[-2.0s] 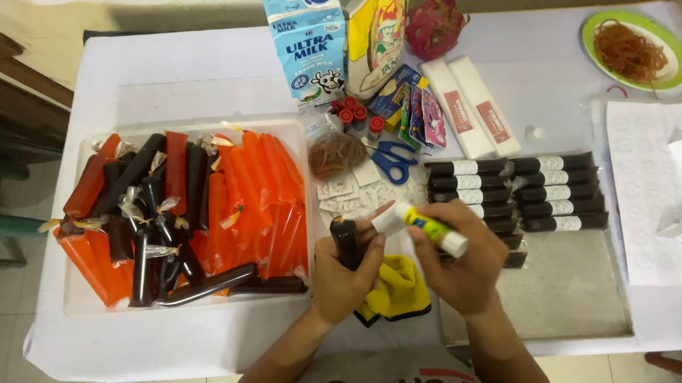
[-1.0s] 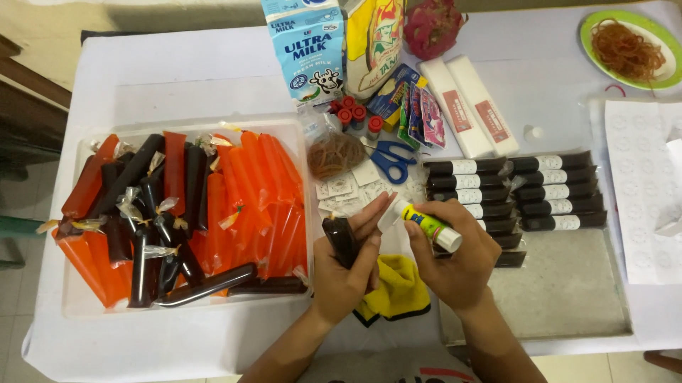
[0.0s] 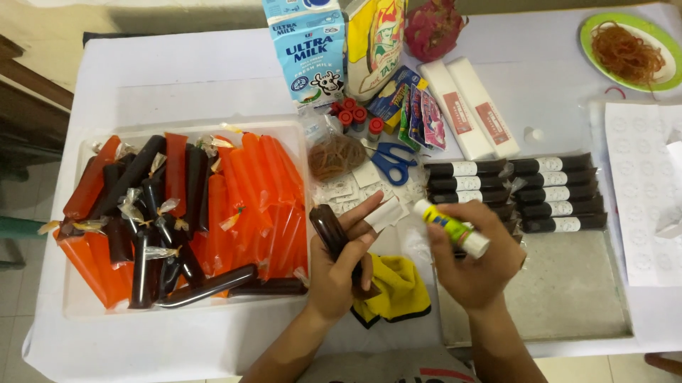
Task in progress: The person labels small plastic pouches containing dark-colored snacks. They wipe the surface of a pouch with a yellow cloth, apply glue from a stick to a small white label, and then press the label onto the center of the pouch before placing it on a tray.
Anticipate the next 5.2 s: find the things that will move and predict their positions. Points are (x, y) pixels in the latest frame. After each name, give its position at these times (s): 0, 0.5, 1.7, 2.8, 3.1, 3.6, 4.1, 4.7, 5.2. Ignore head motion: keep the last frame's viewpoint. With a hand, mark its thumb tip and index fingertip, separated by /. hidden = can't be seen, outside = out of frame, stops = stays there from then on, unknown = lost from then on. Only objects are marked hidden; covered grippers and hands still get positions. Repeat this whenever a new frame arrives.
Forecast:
yellow and white glue stick: (451, 228) (439, 227) (423, 229) (434, 206) (466, 203) (450, 199) (454, 193) (459, 185) (458, 188)
dark snack pouch: (339, 246) (343, 246) (349, 246) (346, 249) (343, 249) (343, 252) (348, 259) (349, 236) (378, 229)
small white label: (386, 214) (389, 215) (389, 220) (404, 207) (405, 210) (398, 208) (400, 202) (426, 202) (409, 238)
left hand: (369, 235)/(379, 196) (373, 237)/(385, 201) (382, 245)/(390, 203) (372, 245)/(350, 176) (369, 247)/(357, 180) (374, 247)/(356, 192) (382, 250)/(326, 181) (331, 213)/(344, 212) (366, 220)/(394, 189)
right hand: (432, 225)/(444, 210) (420, 226)/(433, 211) (401, 229)/(415, 214) (402, 226)/(409, 214) (443, 213)/(453, 209) (424, 224)/(427, 211) (405, 222)/(412, 217) (442, 206)/(439, 204) (426, 235)/(428, 237)

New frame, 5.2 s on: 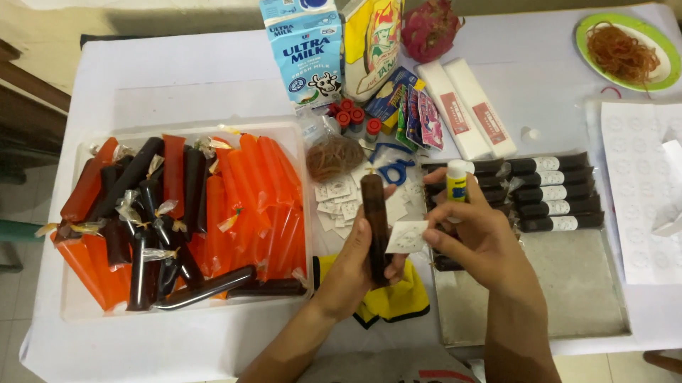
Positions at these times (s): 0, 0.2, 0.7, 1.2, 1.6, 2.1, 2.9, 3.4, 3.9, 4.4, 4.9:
yellow and white glue stick: (456, 187) (447, 188) (444, 187) (444, 187) (439, 189) (449, 203) (432, 219) (445, 212) (489, 199) (644, 233) (604, 231)
dark snack pouch: (376, 229) (383, 232) (389, 236) (392, 239) (391, 240) (387, 227) (370, 227) (376, 227) (436, 227) (586, 253) (558, 245)
small white label: (407, 237) (400, 246) (396, 243) (396, 245) (393, 249) (393, 237) (378, 235) (385, 237) (438, 234) (592, 254) (564, 245)
left hand: (364, 220)/(392, 189) (362, 223)/(406, 196) (380, 234)/(411, 199) (385, 234)/(418, 202) (380, 232)/(419, 204) (380, 228)/(398, 191) (356, 233)/(375, 194) (371, 240)/(381, 200) (401, 242)/(382, 183) (326, 225)/(304, 182) (328, 233)/(315, 192)
right hand: (424, 234)/(426, 236) (415, 240)/(415, 240) (411, 237)/(415, 237) (411, 237)/(414, 237) (406, 236)/(410, 238) (394, 235)/(395, 214) (373, 246)/(385, 228) (379, 245)/(390, 227) (432, 247)/(443, 226) (603, 263)/(608, 243) (573, 256)/(572, 233)

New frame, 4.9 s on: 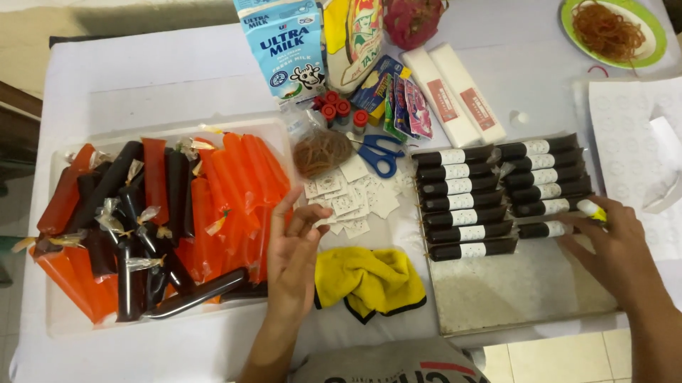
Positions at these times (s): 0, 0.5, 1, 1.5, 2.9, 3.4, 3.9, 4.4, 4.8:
yellow and white glue stick: (595, 212) (592, 208) (582, 196) (598, 191) (417, 204) stops
left hand: (315, 232)/(299, 190) (320, 233)/(307, 192) (324, 233)/(313, 195) (325, 232)/(317, 197) (301, 228)/(299, 220) (330, 241)/(332, 231) (333, 239)/(334, 229) (330, 237)/(330, 227) (329, 234)/(329, 225)
right hand: (565, 239)/(563, 216) (560, 233)/(562, 213) (554, 234)/(550, 199) (557, 234)/(564, 197) (413, 211)/(417, 199) (407, 213)/(415, 191) (411, 213)/(415, 199) (410, 215)/(411, 199) (402, 231)/(424, 175)

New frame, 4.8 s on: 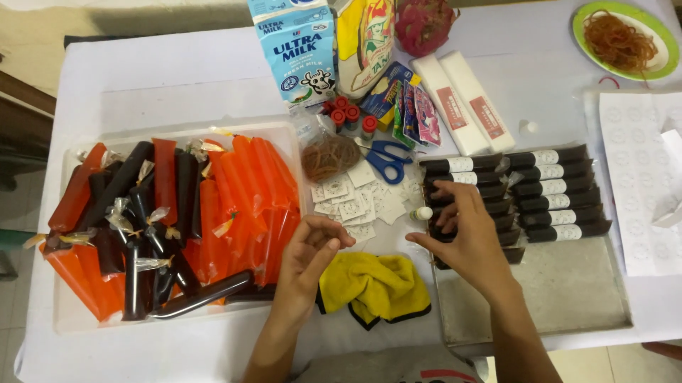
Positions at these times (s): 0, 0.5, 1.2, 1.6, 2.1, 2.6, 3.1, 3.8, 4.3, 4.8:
yellow and grey cloth: (374, 286) (374, 286) (367, 294) (374, 296) (416, 302) (421, 282) (404, 295) (393, 313) (406, 313) (405, 317)
dark snack pouch: (186, 195) (186, 195) (186, 195) (190, 173) (202, 198) (336, 302) (371, 318) (358, 318) (366, 312) (359, 317)
left hand: (338, 242)/(338, 232) (250, 223)/(249, 218) (198, 200)/(172, 187) (172, 177)/(173, 183) (203, 185)/(176, 183) (348, 296)/(327, 278) (376, 314)/(364, 290) (369, 313)/(355, 288) (376, 313)/(358, 294) (375, 311)/(358, 299)
right hand: (409, 239)/(433, 184) (379, 316)/(359, 281) (386, 291)/(376, 282) (391, 290)/(380, 280) (428, 274)/(405, 274) (448, 258)/(418, 243) (415, 289)/(403, 280) (393, 274)/(390, 279) (403, 261)/(405, 274) (408, 271)/(398, 279)

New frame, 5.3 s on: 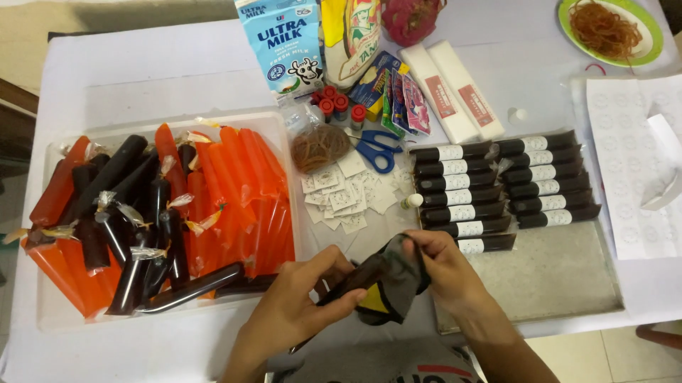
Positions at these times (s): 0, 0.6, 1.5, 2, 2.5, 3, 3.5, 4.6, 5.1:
yellow and grey cloth: (389, 280) (395, 272) (391, 295) (410, 284) (410, 279) (405, 278) (419, 269) (416, 265) (405, 260)
dark snack pouch: (343, 292) (340, 295) (359, 292) (349, 297) (360, 295) (373, 286) (394, 293) (411, 296) (392, 285)
left hand: (363, 295)/(350, 285) (358, 295)/(344, 288) (372, 281)/(364, 277) (355, 280)/(359, 282) (365, 285)/(360, 281) (385, 290)/(376, 283) (399, 321)/(377, 261) (322, 277)/(301, 277) (375, 286)/(377, 280)
right hand: (406, 244)/(397, 265) (419, 231)/(395, 239) (410, 281)/(389, 269) (484, 225)/(416, 252) (449, 277)/(391, 243) (390, 271)/(386, 249) (444, 242)/(416, 256) (440, 213)/(427, 231) (423, 221)/(411, 210)

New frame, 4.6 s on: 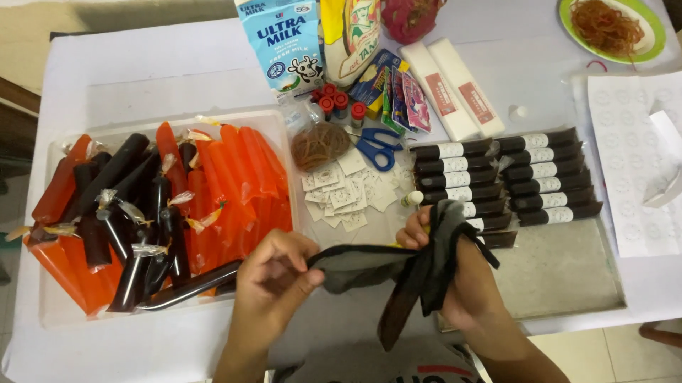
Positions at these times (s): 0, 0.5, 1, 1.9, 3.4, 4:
yellow and grey cloth: (416, 261) (405, 256) (390, 263) (401, 272) (386, 283) (390, 284)
dark snack pouch: (410, 293) (392, 280) (390, 263) (403, 267) (414, 232) (414, 227)
left hand: (321, 273)/(301, 272) (375, 282)/(377, 276) (374, 281)/(377, 296) (366, 285)/(381, 275) (375, 298)/(380, 287) (380, 299)/(384, 286)
right hand: (440, 209)/(427, 227) (422, 217)/(411, 206) (392, 245)/(398, 264) (440, 219)/(394, 239) (405, 266)/(376, 270) (416, 262)/(384, 281)

